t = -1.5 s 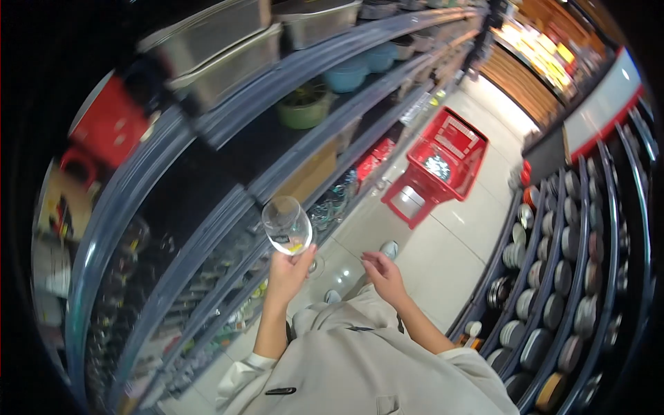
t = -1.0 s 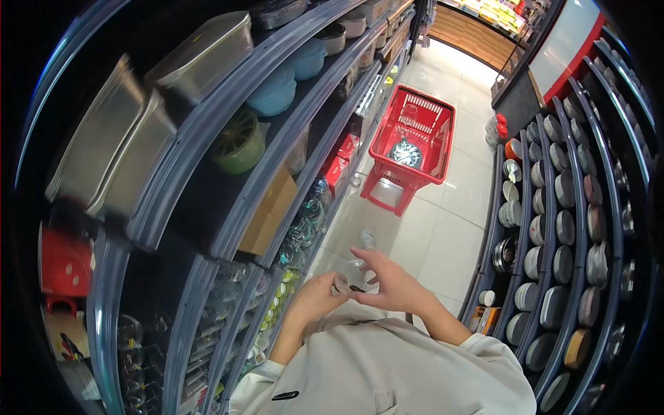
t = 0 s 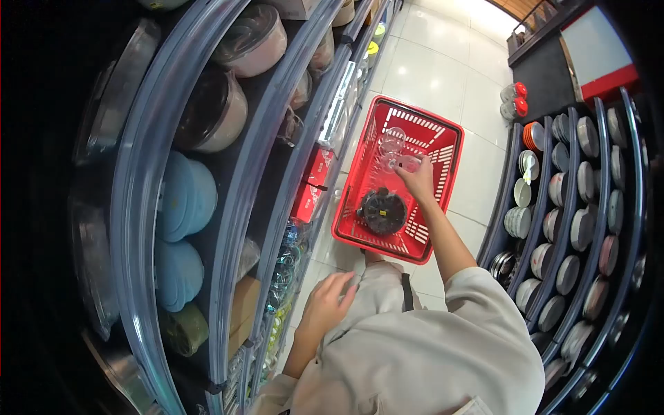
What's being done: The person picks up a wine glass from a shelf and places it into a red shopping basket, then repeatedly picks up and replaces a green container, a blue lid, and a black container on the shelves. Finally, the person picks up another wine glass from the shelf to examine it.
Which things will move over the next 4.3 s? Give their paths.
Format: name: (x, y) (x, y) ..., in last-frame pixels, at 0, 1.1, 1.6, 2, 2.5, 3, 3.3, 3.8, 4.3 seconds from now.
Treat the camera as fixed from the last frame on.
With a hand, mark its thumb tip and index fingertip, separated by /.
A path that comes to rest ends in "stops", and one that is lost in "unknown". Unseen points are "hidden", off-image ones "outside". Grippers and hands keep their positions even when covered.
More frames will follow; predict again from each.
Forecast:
clear wine glass: (405, 163) (383, 167) stops
left hand: (353, 290)/(351, 276) (332, 277)/(327, 266) (353, 267)/(351, 257) (409, 393)/(413, 381) outside outside outside outside outside
right hand: (398, 169)/(417, 157) (374, 172)/(393, 156) (390, 190)/(409, 173) (382, 221)/(387, 202) (357, 275)/(350, 260) (279, 369)/(267, 365) outside outside outside/(195, 414)

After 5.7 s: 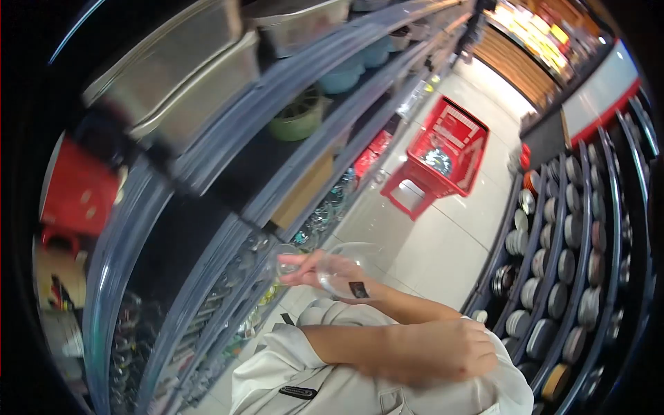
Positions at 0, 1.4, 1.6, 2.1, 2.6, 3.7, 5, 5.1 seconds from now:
clear wine glass: (338, 270) (463, 159) (470, 147) (491, 118) (464, 128) (458, 130) (464, 126) (464, 126)
left hand: (465, 376)/(474, 365) (420, 148)/(426, 152) (423, 142)/(430, 146) (436, 156)/(437, 159) (380, 233)/(375, 236) (377, 261)/(372, 265) (321, 267)/(324, 268) (301, 275)/(302, 273)
right hand: (315, 278)/(302, 278) (468, 160)/(459, 136) (479, 151)/(474, 120) (487, 126)/(493, 116) (460, 132)/(468, 129) (455, 133)/(466, 129) (405, 191)/(396, 174) (399, 202)/(390, 186)

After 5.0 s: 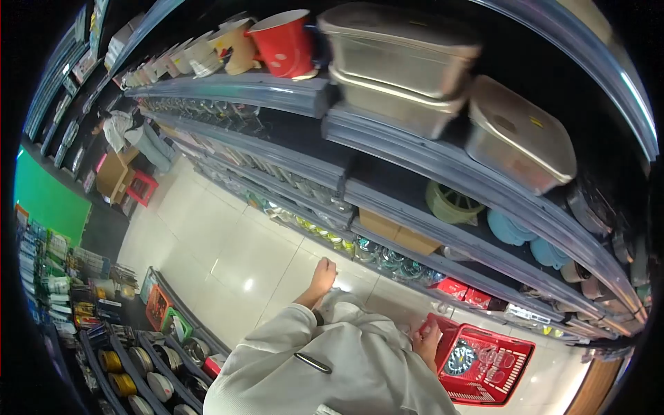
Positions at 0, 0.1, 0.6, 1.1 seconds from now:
left hand: (332, 263)/(332, 266) (320, 245)/(322, 247) (257, 155)/(248, 138) (258, 137)/(253, 128)
right hand: (417, 329)/(433, 317) (406, 326)/(421, 314) (354, 319)/(368, 313) (333, 316)/(347, 313)

